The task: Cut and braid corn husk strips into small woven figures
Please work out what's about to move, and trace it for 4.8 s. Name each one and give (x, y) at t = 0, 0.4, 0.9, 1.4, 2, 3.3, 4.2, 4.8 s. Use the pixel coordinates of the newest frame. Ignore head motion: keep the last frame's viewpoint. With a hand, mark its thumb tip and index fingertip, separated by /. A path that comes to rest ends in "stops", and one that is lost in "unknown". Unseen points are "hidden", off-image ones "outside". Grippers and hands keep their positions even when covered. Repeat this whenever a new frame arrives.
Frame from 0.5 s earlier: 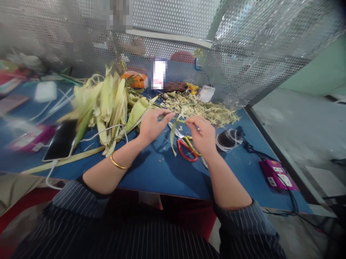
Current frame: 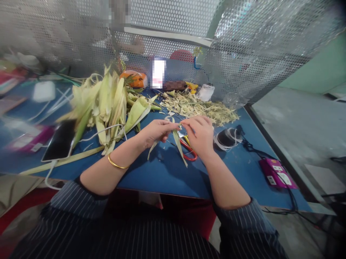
pale green corn husk strip braid: (177, 128) (178, 128) (176, 128) (178, 139) (167, 125) (177, 128) (173, 126) (178, 126)
left hand: (181, 124)/(179, 131) (180, 126)/(180, 130) (178, 126)/(177, 129) (182, 137)/(181, 144) (166, 118)/(170, 118) (174, 129)/(178, 129) (174, 124)/(174, 126) (180, 133)/(181, 136)
right hand: (184, 123)/(180, 125) (184, 124)/(180, 126) (183, 124)/(182, 128) (182, 125)/(182, 129) (165, 142)/(167, 142) (182, 125)/(184, 130) (177, 132)/(169, 131) (181, 126)/(183, 131)

